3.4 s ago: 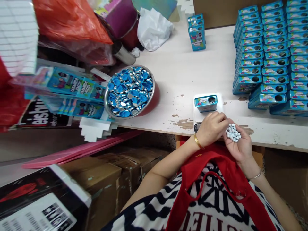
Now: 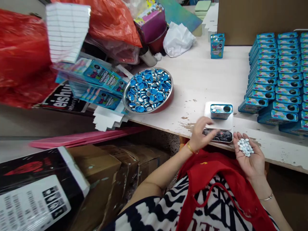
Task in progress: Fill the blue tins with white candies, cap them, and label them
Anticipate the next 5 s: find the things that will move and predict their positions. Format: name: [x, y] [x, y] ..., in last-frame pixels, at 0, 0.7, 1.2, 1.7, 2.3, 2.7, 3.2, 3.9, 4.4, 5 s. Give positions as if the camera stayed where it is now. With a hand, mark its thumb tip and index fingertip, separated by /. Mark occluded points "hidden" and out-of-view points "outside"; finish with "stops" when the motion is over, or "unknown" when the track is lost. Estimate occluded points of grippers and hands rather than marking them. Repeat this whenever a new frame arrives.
blue candy tin: [221, 111] [234, 116] [238, 117] [236, 121] [222, 109] stops
handful of white candies: [245, 147] [244, 130] [244, 130] [242, 130] [250, 133] [251, 138] [248, 137] [245, 134] [251, 136] [246, 130]
left hand: [220, 130]/[216, 125] [231, 124]/[240, 120] [236, 126]/[246, 124] [227, 122]/[234, 119] [225, 117]/[218, 108] [196, 106]/[198, 104] [199, 108]/[199, 107] [240, 139]/[249, 131] [248, 136]/[247, 136] [235, 106]/[236, 108]
right hand: [248, 140]/[245, 134] [246, 122]/[246, 119] [249, 119]/[247, 116] [247, 121]/[245, 119] [252, 129]/[252, 126] [255, 133]/[253, 128] [253, 131]/[250, 126] [248, 126]/[245, 122] [251, 128]/[250, 124] [249, 124]/[250, 120]

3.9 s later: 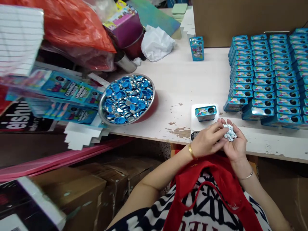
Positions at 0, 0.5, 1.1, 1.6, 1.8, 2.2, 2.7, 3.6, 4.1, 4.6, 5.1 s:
handful of white candies: [230, 133] [235, 134] [230, 129] [236, 132] [237, 136] [235, 137] [227, 139] [239, 139] [244, 141] stops
left hand: [224, 139]/[231, 130] [233, 134]/[232, 134] [216, 108]/[217, 110] [199, 101]/[200, 105] [192, 106]/[192, 108] [189, 108]/[189, 110] [221, 134]/[222, 133] [199, 107]/[197, 105] [193, 107]/[194, 107] [202, 119]/[203, 105] [196, 113]/[195, 103]
right hand: [232, 125]/[229, 121] [235, 126]/[234, 122] [233, 123]/[233, 119] [239, 127]/[238, 122] [241, 130]/[239, 126] [238, 132]/[236, 126] [229, 132]/[225, 125] [243, 134]/[239, 127] [248, 136]/[245, 129] [248, 136]/[244, 129] [246, 135]/[243, 129]

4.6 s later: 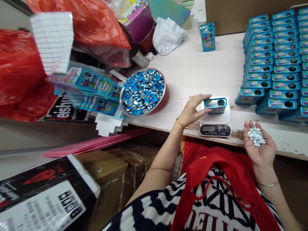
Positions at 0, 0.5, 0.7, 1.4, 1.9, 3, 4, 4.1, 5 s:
blue candy tin: [215, 105] [215, 105] [215, 105] [246, 104] [252, 103] stops
blue candy tin: [208, 39] [208, 39] [208, 39] [208, 39] [208, 39] [206, 71] [207, 80] [208, 86] [216, 105]
blue candy tin: [207, 26] [207, 26] [207, 26] [207, 26] [207, 26] [209, 68] [207, 71] [203, 75] [203, 75]
handful of white candies: [256, 137] [255, 136] [255, 136] [255, 136] [257, 139] [258, 135] [255, 138] [254, 138] [248, 140]
left hand: [213, 111]/[213, 97] [206, 104]/[206, 94] [207, 104]/[206, 95] [246, 110]/[249, 97] [247, 110]/[261, 91] [208, 74]/[208, 59] [207, 84]/[207, 83] [210, 91]/[210, 90] [196, 97]/[194, 94]
right hand: [262, 131]/[258, 124] [260, 130]/[256, 124] [261, 131]/[256, 124] [259, 131]/[256, 124] [260, 134]/[258, 127] [261, 130]/[256, 126] [257, 132]/[254, 126] [257, 132]/[253, 126] [250, 134]/[245, 127]

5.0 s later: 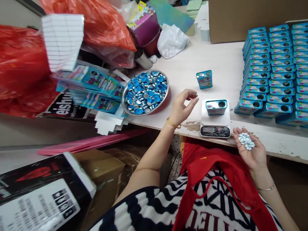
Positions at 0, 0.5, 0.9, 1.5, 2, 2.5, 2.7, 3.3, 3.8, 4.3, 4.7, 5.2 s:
blue candy tin: [216, 107] [216, 107] [216, 107] [216, 107] [216, 107] [216, 107] [216, 107] [216, 107] [216, 107] outside [275, 121] [270, 118]
handful of white candies: [246, 141] [243, 138] [238, 135] [233, 133] [235, 132] [238, 135] [239, 135] [250, 138] [248, 139] [261, 154] [265, 153] [254, 150]
left hand: [198, 99]/[197, 96] [201, 105]/[200, 102] [209, 115]/[208, 103] [229, 122]/[232, 117] [236, 121]/[243, 122] [216, 100]/[217, 98] [206, 98]/[207, 98] [207, 100]/[207, 100] [220, 115]/[219, 99] outside [280, 129]/[281, 119] [212, 83]/[208, 65]
right hand: [248, 135]/[244, 129] [244, 132]/[240, 126] [239, 128]/[235, 122] [235, 126]/[233, 121] [236, 121]/[233, 121] [238, 127]/[233, 121] [242, 129]/[236, 123] [253, 132]/[248, 126] [251, 132]/[246, 126] [264, 149]/[266, 145] [267, 147]/[264, 141] [256, 143]/[253, 137]

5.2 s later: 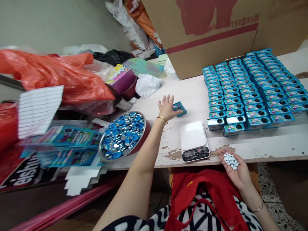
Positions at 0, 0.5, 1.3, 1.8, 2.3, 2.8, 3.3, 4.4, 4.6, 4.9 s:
blue candy tin: [180, 109] [182, 129] [184, 133] stops
handful of white candies: [231, 161] [227, 160] [223, 160] [217, 157] [209, 152] [212, 150] [207, 145] [224, 157] [216, 151] [213, 151]
left hand: [182, 110]/[176, 98] [182, 132]/[181, 124] [170, 139]/[171, 133] [184, 146]/[181, 134] [196, 148]/[197, 136] [207, 148]/[210, 142] [194, 136]/[196, 134] [218, 155]/[219, 153] [204, 144]/[205, 144] [187, 130]/[188, 130]
right hand: [230, 154]/[227, 149] [227, 153]/[222, 148] [222, 154]/[218, 148] [217, 151]/[212, 145] [209, 145]/[204, 140] [211, 141]/[206, 135] [209, 138]/[204, 133] [223, 149]/[219, 142] [216, 145]/[213, 139] [214, 144]/[210, 138]

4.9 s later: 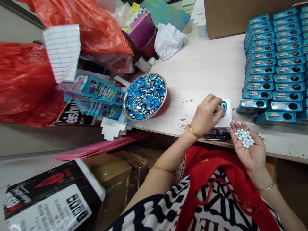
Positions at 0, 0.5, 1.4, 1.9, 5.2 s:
blue candy tin: [221, 108] [221, 108] [221, 108] [241, 118] [249, 106]
handful of white candies: [244, 138] [250, 143] [249, 143] [259, 150] hidden
left hand: [222, 106]/[224, 106] [246, 146]/[247, 144] [248, 150]/[248, 144] [242, 122]/[247, 113] [206, 136]/[209, 138]
right hand: [248, 130]/[244, 123] [251, 134]/[247, 127] [248, 136]/[245, 129] [261, 143]/[259, 137] unknown

